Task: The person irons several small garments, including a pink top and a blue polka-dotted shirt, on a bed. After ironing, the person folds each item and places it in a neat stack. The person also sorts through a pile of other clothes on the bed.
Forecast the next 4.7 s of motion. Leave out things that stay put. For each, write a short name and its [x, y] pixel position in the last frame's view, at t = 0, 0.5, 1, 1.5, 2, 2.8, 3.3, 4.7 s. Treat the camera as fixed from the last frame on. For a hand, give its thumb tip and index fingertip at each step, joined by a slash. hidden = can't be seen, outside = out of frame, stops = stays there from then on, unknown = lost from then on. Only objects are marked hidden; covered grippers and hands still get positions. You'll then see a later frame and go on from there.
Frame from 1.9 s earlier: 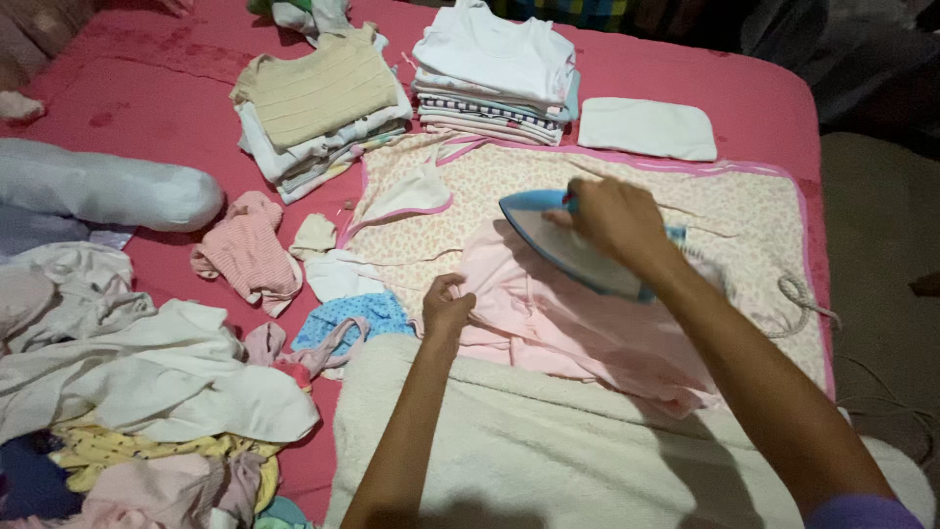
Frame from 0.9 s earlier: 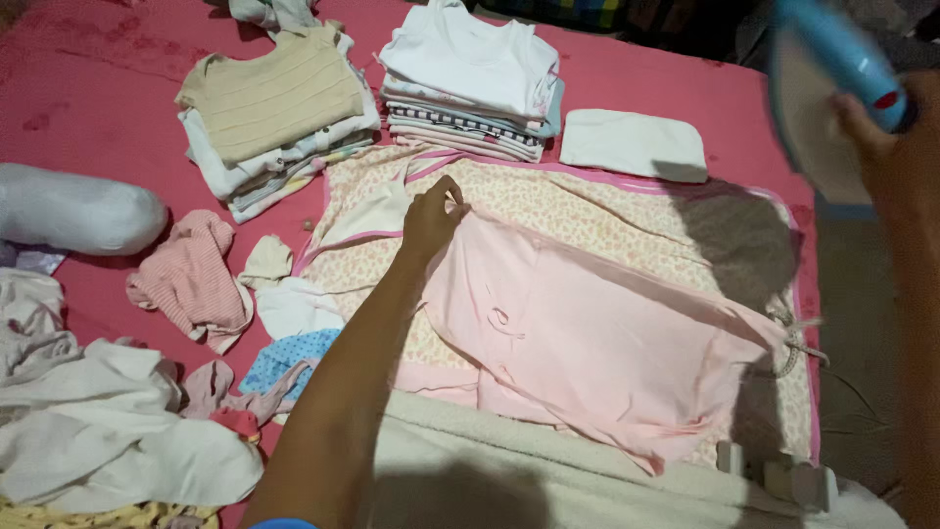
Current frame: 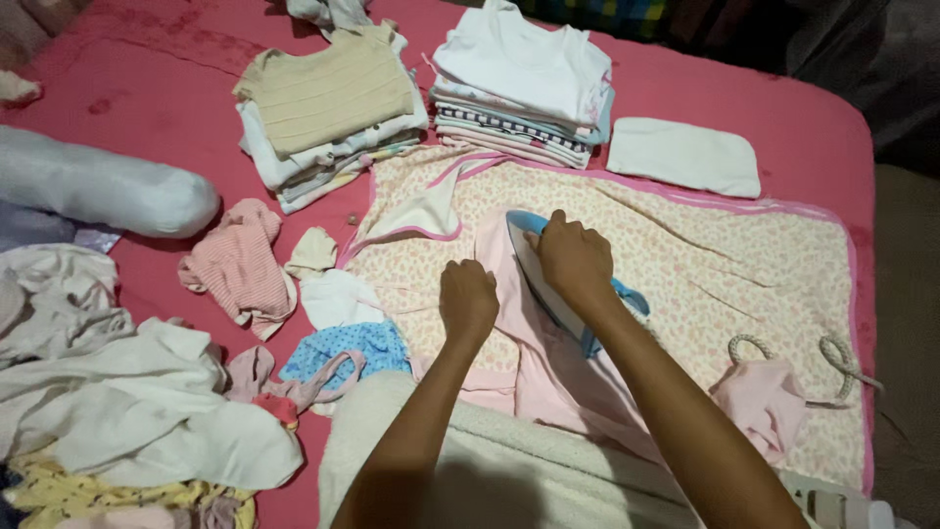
blue and white clothes iron: [566, 279] [544, 284] [528, 335] [517, 367] [501, 345] [586, 338] [778, 218] [820, 241]
pink long-sleeved baby wrap top: [573, 367] [559, 360] [548, 340] [562, 319] [576, 339] [580, 371] [580, 371] [578, 359]
left hand: [492, 275]/[470, 271] [448, 257]/[436, 255] [433, 257]/[427, 254] [424, 263]/[415, 267] [396, 260]/[390, 248] [463, 291]/[462, 243] [521, 313]/[505, 267] [440, 281]/[421, 265]
right hand: [525, 236]/[559, 231] [512, 240]/[542, 234] [502, 309]/[528, 296] [488, 341]/[513, 327] [468, 312]/[493, 297] [570, 302]/[596, 284] [790, 237]/[810, 228] [488, 330]/[471, 310]

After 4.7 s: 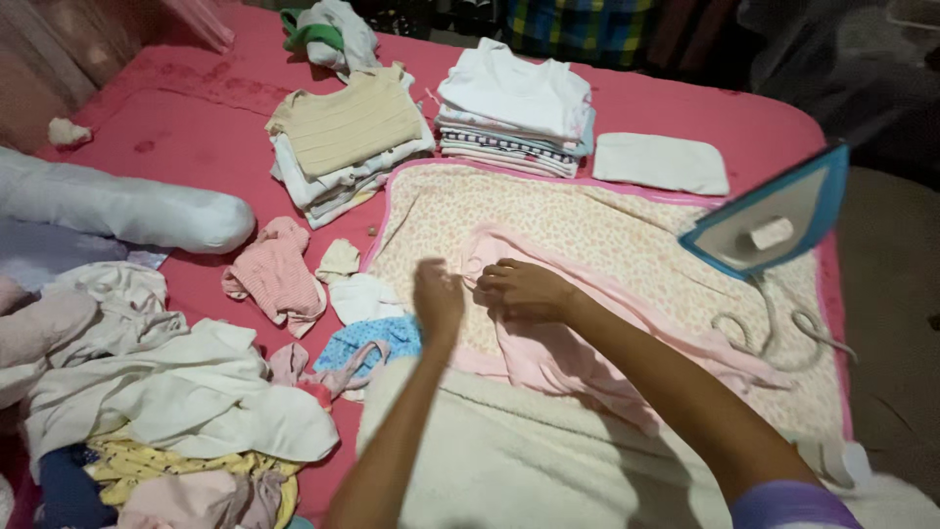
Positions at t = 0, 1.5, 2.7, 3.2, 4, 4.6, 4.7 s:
pink long-sleeved baby wrap top: [580, 338] [725, 345] [594, 321] [593, 338] [590, 355] [598, 328] [609, 303]
left hand: [456, 277]/[438, 264] [593, 289]/[606, 251] [537, 322]/[576, 274] [598, 347]/[609, 297] [596, 328]/[602, 315] [641, 224]/[660, 222] [609, 201]/[611, 209]
right hand: [500, 314]/[485, 297] [671, 156]/[706, 143] [630, 309]/[622, 292] [578, 305]/[556, 306] [585, 328]/[566, 313] [626, 258]/[634, 232] [644, 237]/[660, 213]

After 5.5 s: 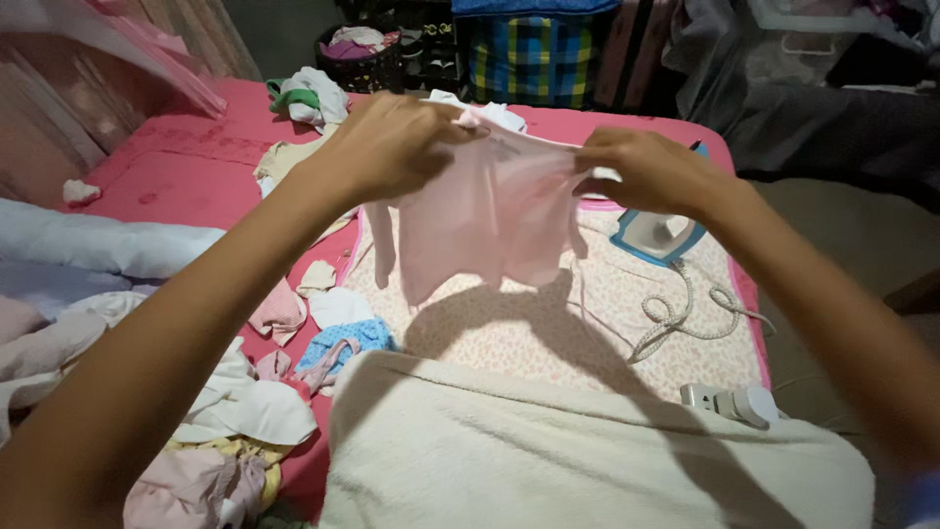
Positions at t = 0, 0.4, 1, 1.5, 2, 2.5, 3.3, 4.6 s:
pink long-sleeved baby wrap top: [485, 206] [530, 254] [501, 287] [488, 288] [490, 272] [493, 275] [501, 289] [497, 293]
left hand: [439, 155]/[489, 134] [450, 223]/[519, 181] [430, 244]/[459, 216] [451, 321]/[451, 304] [510, 302]/[514, 298] [582, 249]/[564, 222] [466, 334]/[459, 292] [446, 325]/[429, 291]
right hand: [589, 196]/[572, 177] [625, 213]/[607, 176] [526, 210]/[522, 201] [517, 262]/[525, 258] [577, 305]/[592, 291] [590, 275]/[602, 254] [557, 352]/[555, 330] [552, 325]/[557, 310]

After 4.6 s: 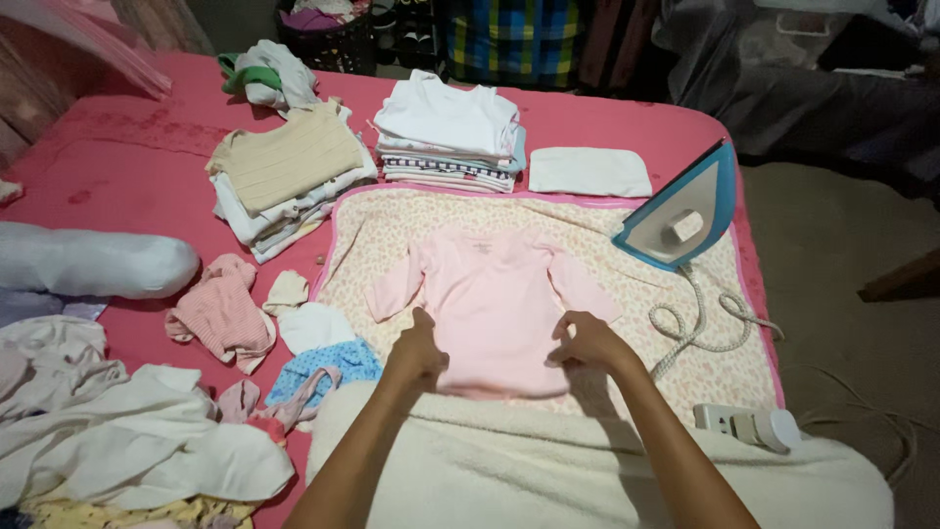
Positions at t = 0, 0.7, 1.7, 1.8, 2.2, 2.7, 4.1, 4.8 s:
pink long-sleeved baby wrap top: [495, 312] [491, 320] [492, 312] [490, 314] [490, 321] [489, 156] [520, 273] [515, 272]
left hand: [440, 347]/[421, 310] [398, 262]/[383, 248] [443, 255]/[437, 247] [437, 271]/[431, 254] [431, 285]/[432, 293] [417, 149]/[419, 151] [498, 294]/[491, 271] [481, 283]/[477, 275]
right hand: [555, 347]/[560, 331] [581, 235]/[583, 231] [529, 268]/[551, 257] [537, 283]/[560, 268] [543, 283]/[539, 278] [554, 154]/[562, 146] [560, 263]/[587, 259] [564, 262]/[578, 258]

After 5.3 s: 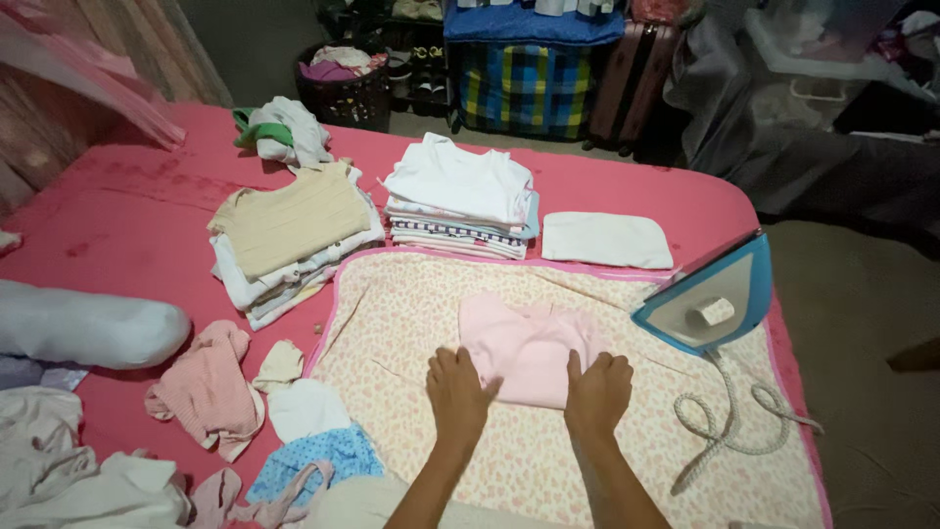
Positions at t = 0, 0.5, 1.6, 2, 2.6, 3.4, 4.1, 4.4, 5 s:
pink long-sleeved baby wrap top: [529, 350] [526, 353] [524, 355] [524, 354] [520, 350] [502, 323] [503, 348] [516, 323] [561, 132]
left hand: [495, 375]/[465, 362] [463, 372]/[443, 398] [477, 379]/[469, 370] [468, 393]/[455, 399] [480, 372]/[479, 380] [439, 345]/[457, 330] [451, 363]/[456, 341] [465, 328]/[473, 307] [498, 154]/[498, 126]
right hand: [576, 354]/[598, 363] [576, 358]/[595, 368] [576, 357]/[592, 366] [576, 357]/[589, 369] [563, 362]/[592, 362] [553, 341]/[572, 332] [549, 383]/[536, 357] [565, 346]/[555, 322] [614, 180]/[609, 143]

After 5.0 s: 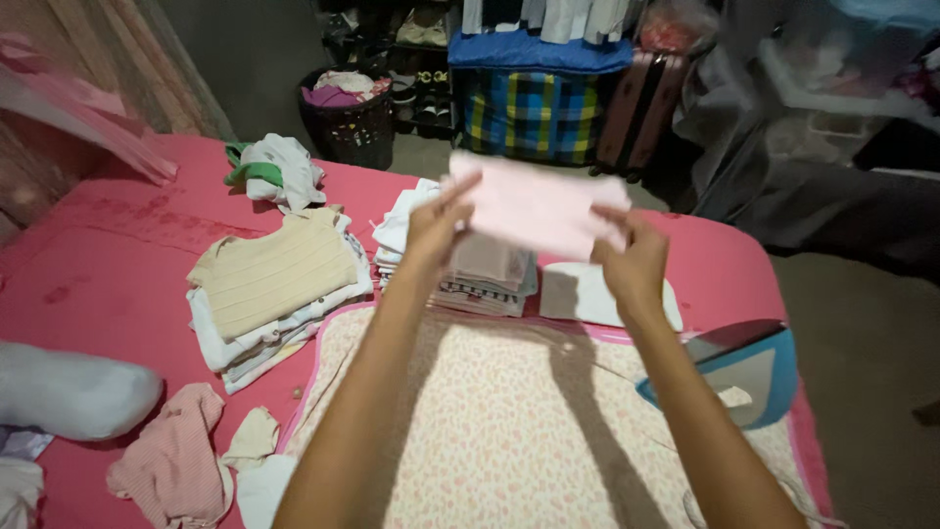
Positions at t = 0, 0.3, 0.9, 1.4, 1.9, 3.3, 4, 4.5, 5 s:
pink long-sleeved baby wrap top: [539, 206] [600, 146] [608, 299] stops
left hand: [474, 215]/[475, 182] [534, 167]/[530, 127] [541, 333]/[539, 316] [311, 407]/[301, 389] [215, 503]/[185, 478] outside outside outside outside
right hand: [603, 248]/[598, 207] [667, 178]/[667, 140] [593, 329]/[609, 307] [478, 429]/[481, 410] [469, 448]/[463, 409] outside outside outside/[138, 527] [355, 441]/[359, 413]

